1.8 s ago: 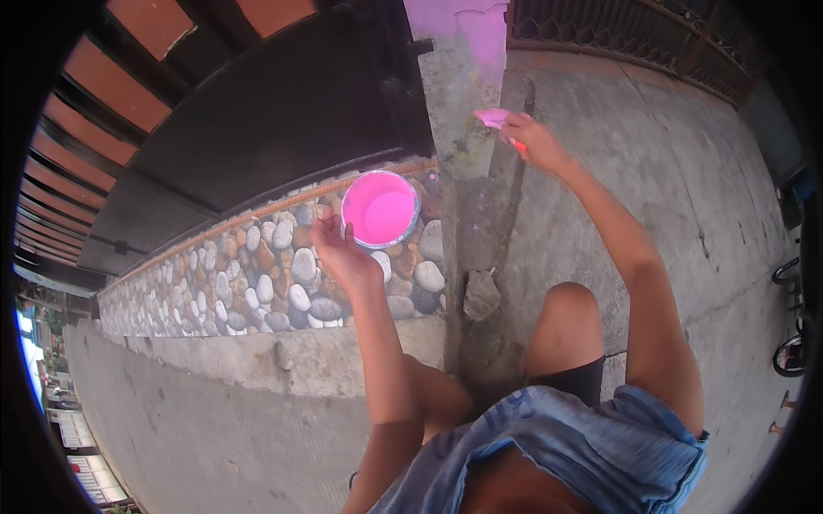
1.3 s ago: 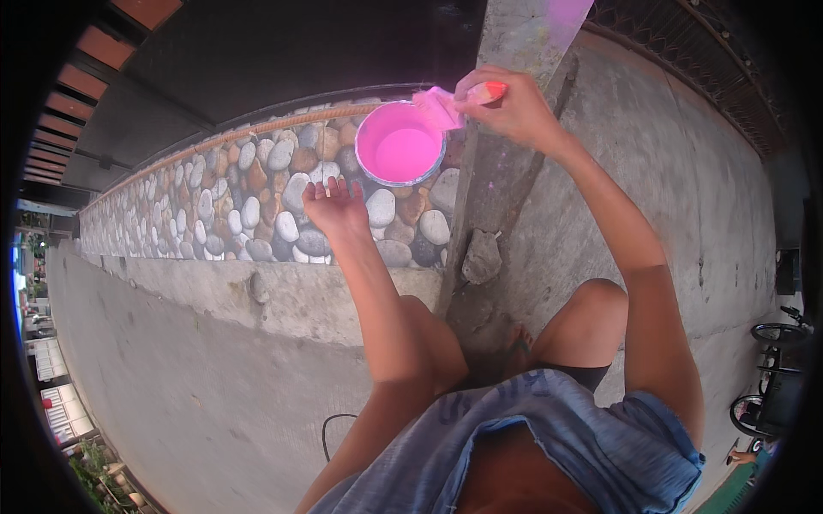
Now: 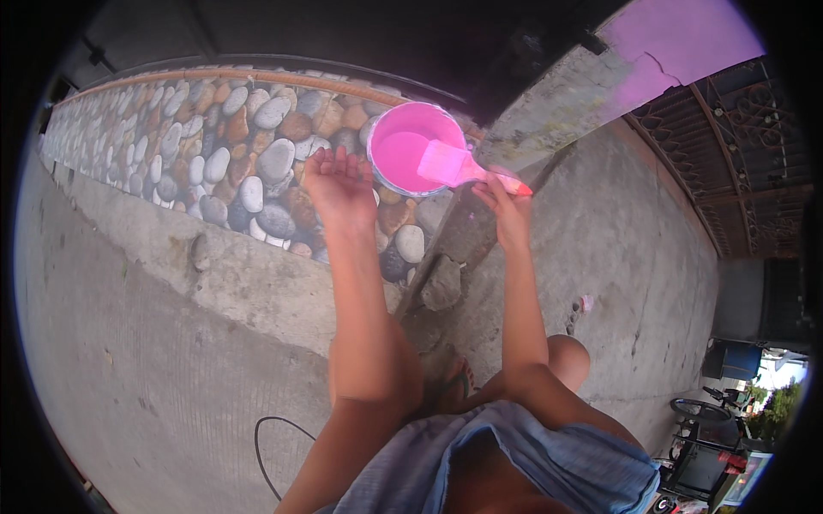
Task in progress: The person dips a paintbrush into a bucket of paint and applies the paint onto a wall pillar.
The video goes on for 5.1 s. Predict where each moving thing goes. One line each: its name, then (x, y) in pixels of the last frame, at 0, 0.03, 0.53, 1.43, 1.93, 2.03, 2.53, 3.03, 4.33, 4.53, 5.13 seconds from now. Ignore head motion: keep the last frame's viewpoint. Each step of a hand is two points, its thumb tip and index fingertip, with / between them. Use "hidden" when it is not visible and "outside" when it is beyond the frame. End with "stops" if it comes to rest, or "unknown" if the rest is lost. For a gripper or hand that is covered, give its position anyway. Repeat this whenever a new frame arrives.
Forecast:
pink paintbrush with orange-tipped handle: (468, 171) (471, 170) (480, 175) (627, 100) (619, 101) (600, 107) (617, 109) (580, 100) (662, 106) (614, 107) (647, 92)
left hand: (318, 149)/(331, 148) (319, 148)/(332, 146) (325, 155)/(337, 150) (322, 152)/(336, 148) (321, 151)/(336, 148) (322, 151)/(335, 147) (325, 151)/(337, 147) (328, 151)/(342, 146) (332, 151)/(347, 146) (343, 148)/(360, 143) (336, 151)/(352, 145)
right hand: (493, 177)/(491, 170) (495, 177)/(492, 170) (497, 180)/(496, 176) (629, 129)/(630, 116) (618, 125)/(618, 111) (614, 130)/(616, 118) (611, 137)/(608, 120) (570, 136)/(564, 117) (655, 130)/(652, 118) (609, 142)/(604, 128) (640, 124)/(638, 109)

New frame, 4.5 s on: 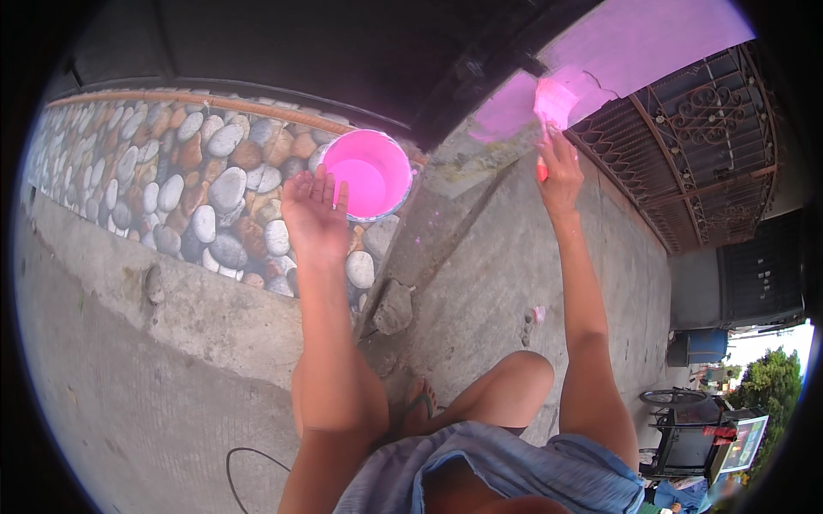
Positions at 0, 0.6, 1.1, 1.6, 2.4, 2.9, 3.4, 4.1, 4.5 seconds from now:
pink paintbrush with orange-tipped handle: (550, 122) (582, 105) (565, 107) (579, 97) (587, 67) (584, 63) (595, 65) (582, 61) (581, 59)
right hand: (547, 155)/(541, 142) (576, 135)/(573, 122) (578, 114)/(576, 104) (588, 103)/(588, 93) (604, 62)/(601, 61) (598, 60)/(598, 59) (613, 63)/(609, 56) (595, 59)/(598, 60) (597, 58)/(599, 59)

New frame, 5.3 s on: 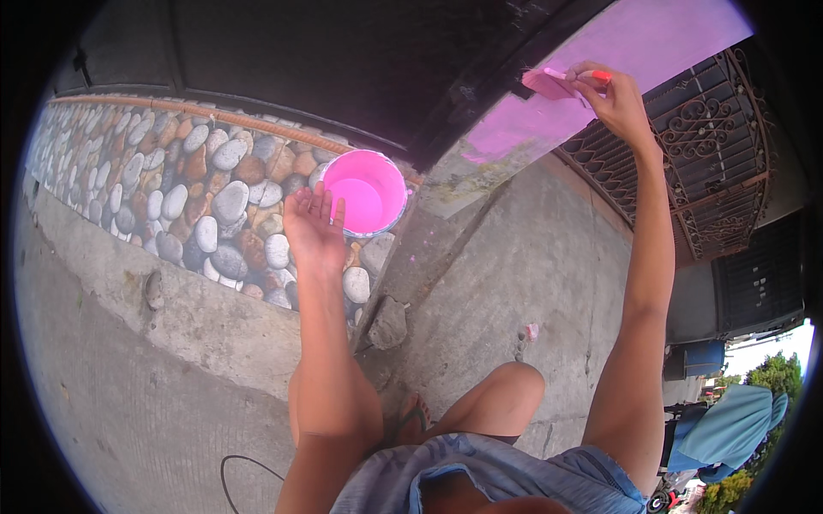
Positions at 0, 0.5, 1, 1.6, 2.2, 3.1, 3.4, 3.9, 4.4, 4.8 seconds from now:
pink paintbrush with orange-tipped handle: (564, 82) (570, 82) (574, 107) (579, 145) (560, 161) (549, 169) (528, 183) (472, 209) (536, 157) (454, 190)
left hand: (300, 188)/(308, 186) (301, 189)/(310, 185) (297, 190)/(310, 185) (301, 190)/(308, 186) (325, 186)/(335, 183) (356, 183)/(362, 180) (358, 186)/(363, 183) (356, 185)/(366, 181) (353, 189)/(358, 184) (347, 189)/(354, 186)
right hand: (578, 84)/(578, 82) (587, 85)/(583, 77) (567, 142)/(561, 127) (570, 174)/(567, 164) (561, 181)/(558, 171) (537, 196)/(540, 188) (534, 204)/(531, 196) (473, 225)/(472, 217) (516, 181)/(520, 172) (455, 210)/(453, 201)

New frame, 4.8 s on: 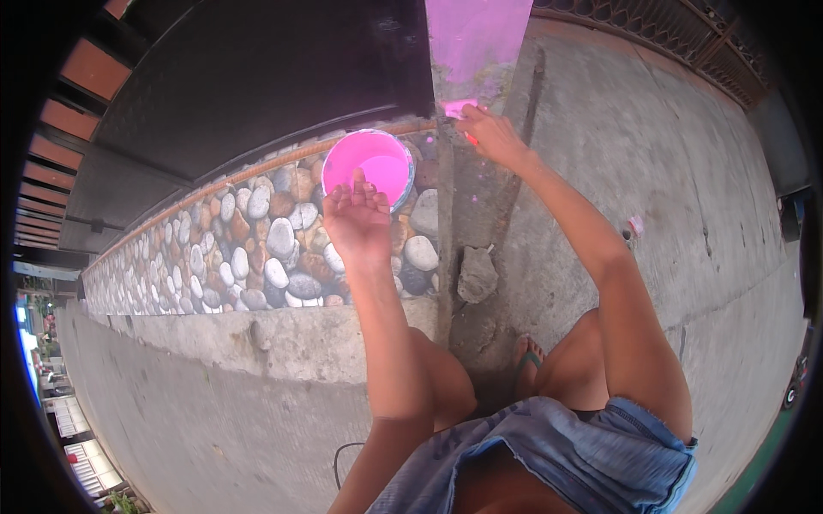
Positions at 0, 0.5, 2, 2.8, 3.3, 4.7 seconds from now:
pink paintbrush with orange-tipped handle: (464, 117) (460, 135) (364, 173) (434, 148) (434, 160) (522, 100)
left hand: (336, 188)/(345, 180) (335, 190)/(343, 181) (255, 247)/(268, 235) (271, 225)/(289, 218) (283, 210)/(299, 202) (286, 208)/(301, 197)
right hand: (478, 136)/(468, 129) (467, 151)/(457, 143) (370, 174)/(364, 170) (447, 133)/(443, 132) (460, 151)/(448, 147) (538, 102)/(532, 91)

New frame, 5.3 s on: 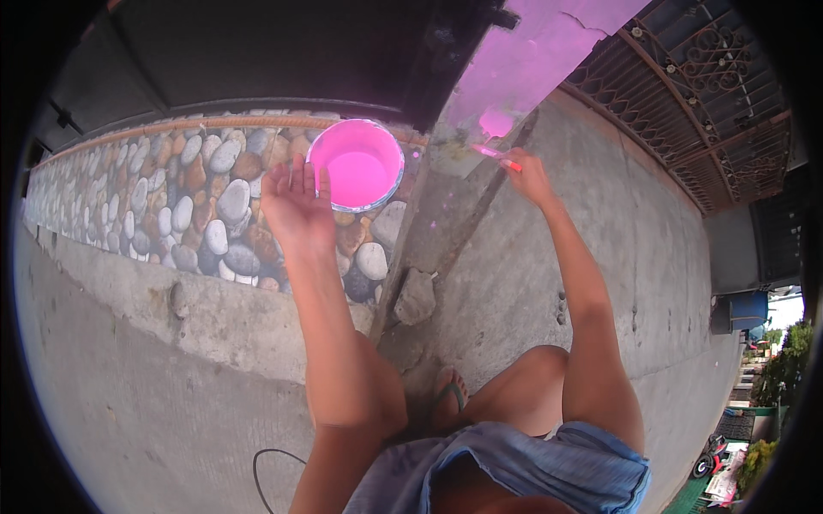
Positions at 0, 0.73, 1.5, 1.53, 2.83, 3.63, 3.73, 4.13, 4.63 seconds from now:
pink paintbrush with orange-tipped handle: (495, 155) (521, 125) (530, 128) (517, 137) (496, 149) (470, 156) (474, 137) (462, 156) (460, 162)
right hand: (506, 164)/(502, 155) (526, 144)/(521, 132) (542, 143)/(539, 132) (533, 150)/(530, 140) (500, 174)/(494, 160) (481, 160)/(475, 153) (486, 145)/(481, 138) (474, 165)/(468, 157) (475, 173)/(464, 162)

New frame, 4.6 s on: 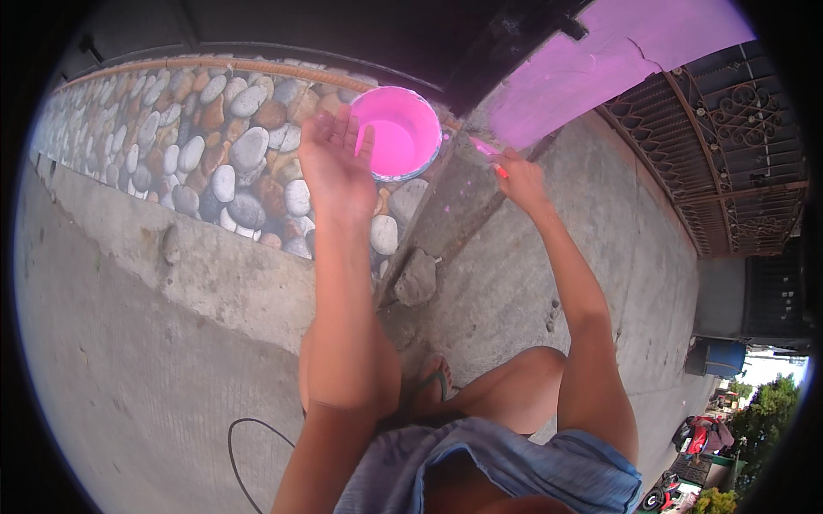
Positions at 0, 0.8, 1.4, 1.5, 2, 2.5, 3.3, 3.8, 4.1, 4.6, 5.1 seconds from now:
pink paintbrush with orange-tipped handle: (490, 154) (487, 140) (518, 115) (493, 131) (515, 102) (509, 110) (519, 103) (479, 143) (491, 138) (467, 147) (470, 155)
left hand: (320, 116)/(328, 112) (310, 116)/(318, 111) (306, 116)/(314, 113) (313, 116)/(321, 112) (303, 116)/(318, 110) (304, 117)/(313, 112) (307, 118)/(320, 112) (313, 114)/(324, 109) (332, 118)/(336, 117) (435, 169)/(434, 169) (441, 163)/(441, 161)
right hand: (502, 169)/(494, 155) (491, 155)/(489, 145) (512, 151)/(511, 131) (494, 162)/(490, 142) (512, 124)/(510, 114) (518, 123)/(515, 115) (532, 112)/(529, 103) (486, 154)/(482, 145) (488, 164)/(487, 149) (470, 167)/(468, 154) (477, 175)/(472, 161)

